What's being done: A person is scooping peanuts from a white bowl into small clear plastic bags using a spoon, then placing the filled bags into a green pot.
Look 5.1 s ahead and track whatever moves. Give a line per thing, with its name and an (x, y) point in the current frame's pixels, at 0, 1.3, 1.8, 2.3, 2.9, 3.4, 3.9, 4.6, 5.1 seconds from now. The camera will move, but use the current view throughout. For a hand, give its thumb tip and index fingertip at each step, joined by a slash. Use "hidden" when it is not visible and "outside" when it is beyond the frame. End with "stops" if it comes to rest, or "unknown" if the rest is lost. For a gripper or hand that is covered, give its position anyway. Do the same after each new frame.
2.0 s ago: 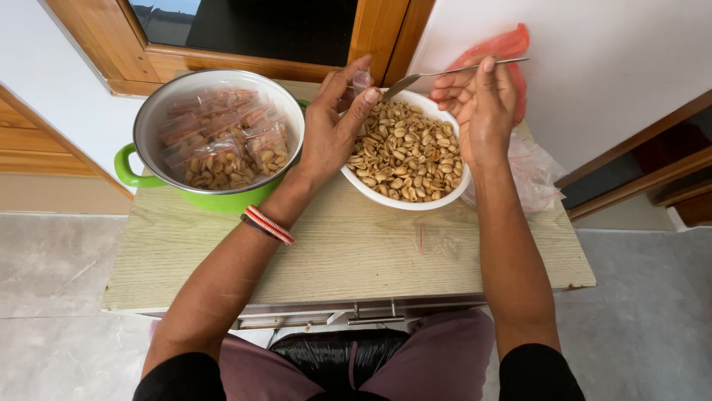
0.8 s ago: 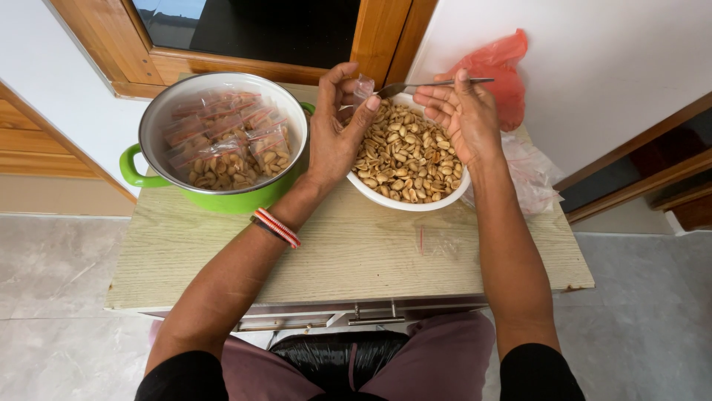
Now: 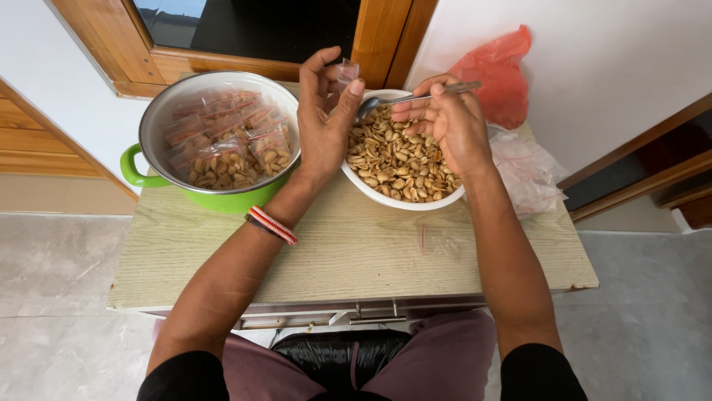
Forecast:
metal spoon: (418, 97) (475, 90) (470, 94) (475, 98) (485, 96) (468, 100) (474, 100) (487, 98) (490, 97)
small clear zip bag: (342, 80) (378, 107) (377, 108) (382, 117) (389, 126) stops
left hand: (357, 85)/(335, 52) (396, 119)/(378, 81) (396, 119)/(379, 82) (404, 133)/(388, 87) (402, 147)/(399, 96) (402, 150)/(403, 100) (405, 148)/(402, 107) (406, 147)/(405, 103) (407, 141)/(403, 97)
right hand: (433, 85)/(417, 95) (498, 71)/(479, 82) (492, 70)/(471, 89) (486, 75)/(472, 96) (509, 67)/(489, 88) (484, 73)/(466, 95) (492, 76)/(471, 93) (511, 73)/(488, 92) (524, 74)/(498, 90)

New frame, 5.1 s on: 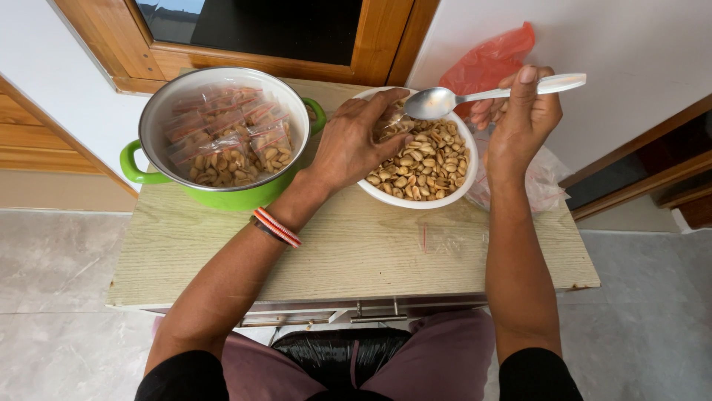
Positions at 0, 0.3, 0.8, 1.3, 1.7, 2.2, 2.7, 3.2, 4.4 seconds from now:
metal spoon: (494, 94) (505, 93) (472, 106) (486, 99) (496, 79) (475, 72) (507, 95) (475, 99) (482, 62)
small clear zip bag: (392, 123) (386, 115) (378, 106) (390, 116) (393, 118) (391, 116) stops
left hand: (409, 139)/(405, 93) (406, 128)/(395, 81) (400, 117)/(381, 76) (403, 131)/(396, 85) (401, 135)/(401, 87) (403, 132)/(397, 85) (398, 124)/(386, 74) (400, 126)/(390, 78) (402, 128)/(391, 81)
right hand: (529, 70)/(502, 87) (543, 68)/(515, 83) (484, 72)/(465, 101) (514, 62)/(490, 89) (535, 41)/(503, 69) (500, 44)/(479, 53) (550, 53)/(517, 82) (505, 54)/(482, 88) (514, 19)/(484, 50)

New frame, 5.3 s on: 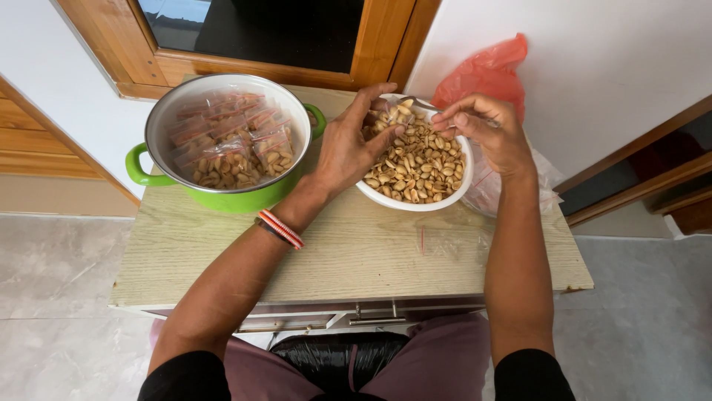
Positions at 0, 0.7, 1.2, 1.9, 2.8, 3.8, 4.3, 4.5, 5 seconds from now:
metal spoon: (437, 110) (428, 164) stops
small clear zip bag: (387, 117) (391, 124) (390, 123) (392, 123) (397, 122) (402, 119) (407, 131) (407, 132) (401, 121)
left hand: (401, 128)/(392, 83) (398, 134)/(399, 90) (397, 133)/(400, 95) (399, 131)/(403, 106) (400, 131)/(399, 94) (405, 136)/(400, 91) (405, 134)/(404, 114) (407, 137)/(402, 121) (402, 128)/(397, 112)
right hand: (454, 114)/(443, 113) (408, 140)/(405, 105) (407, 140)/(410, 120) (414, 118)/(413, 105) (422, 115)/(422, 114) (418, 119)/(421, 99) (419, 118)/(421, 113) (421, 119)/(423, 114) (400, 140)/(404, 99)

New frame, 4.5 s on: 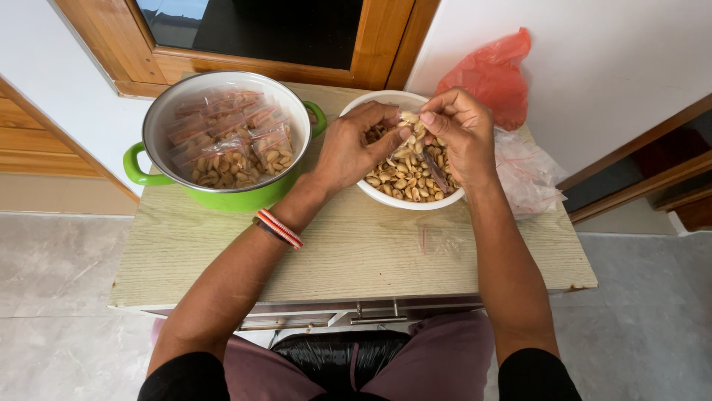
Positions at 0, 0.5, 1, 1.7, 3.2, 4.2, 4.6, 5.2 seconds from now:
small clear zip bag: (408, 129) (403, 118) (400, 119) (401, 124) (411, 125) (415, 116) stops
left hand: (409, 134)/(403, 118) (404, 125)/(398, 109) (397, 130)/(396, 102) (401, 121)/(399, 104) (407, 130)/(401, 117) stops
right hand: (423, 116)/(425, 110) (402, 138)/(406, 96) (400, 139)/(407, 95) (408, 122)/(413, 108) (410, 124)/(414, 105) (405, 128)/(412, 112) (409, 126)/(415, 112) (412, 126)/(415, 111)

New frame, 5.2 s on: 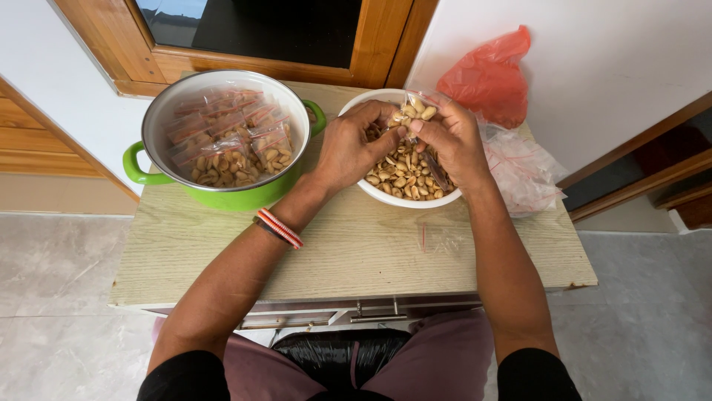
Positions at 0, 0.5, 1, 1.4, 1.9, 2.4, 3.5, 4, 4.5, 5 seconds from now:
small clear zip bag: (413, 114) (412, 114) (412, 112) (413, 112) (416, 112) (417, 111) (412, 122) (400, 134) stops
left hand: (405, 132)/(398, 118) (401, 127)/(397, 114) (399, 124)/(399, 110) (400, 126)/(398, 106) (405, 129)/(402, 111) (405, 128)/(400, 119) (404, 125)/(399, 109) (396, 116)/(398, 114) stops
right hand: (411, 123)/(414, 108) (415, 126)/(415, 113) (410, 131)/(411, 110) (410, 129)/(411, 112) (409, 131)/(411, 114) (406, 128)/(410, 116) (420, 111)/(410, 110) (410, 113)/(398, 119) (401, 125)/(398, 119) (401, 126)/(400, 118)

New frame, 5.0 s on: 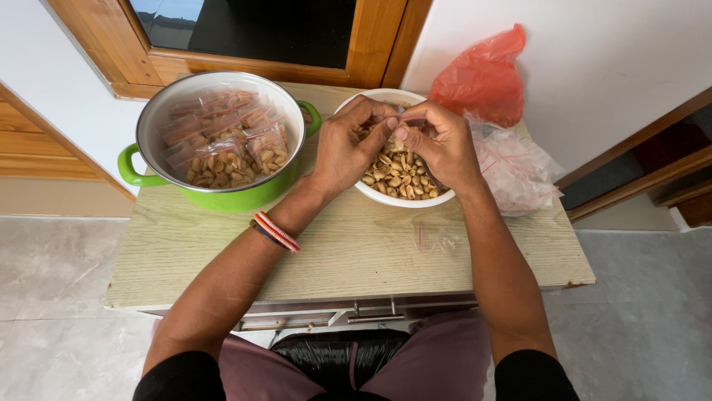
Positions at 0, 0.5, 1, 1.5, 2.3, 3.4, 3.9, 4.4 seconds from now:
small clear zip bag: (396, 134) (400, 119) (252, 124) (267, 136) stops
small clear zip bag: hidden hidden hidden hidden hidden hidden (495, 169) (440, 77)
left hand: (395, 119)/(397, 117) (385, 99)/(385, 93) (236, 95)/(238, 93) (243, 148)/(263, 140) (265, 86)/(265, 90) (400, 111)/(401, 105) (400, 116)/(400, 110) (397, 103)/(392, 86)
right hand: (397, 126)/(397, 119) (432, 105)/(420, 94) (425, 106)/(415, 97) (418, 110)/(409, 100) (476, 88)/(459, 89) (519, 99)/(506, 94) (492, 158)/(491, 158) (461, 46)/(468, 51)

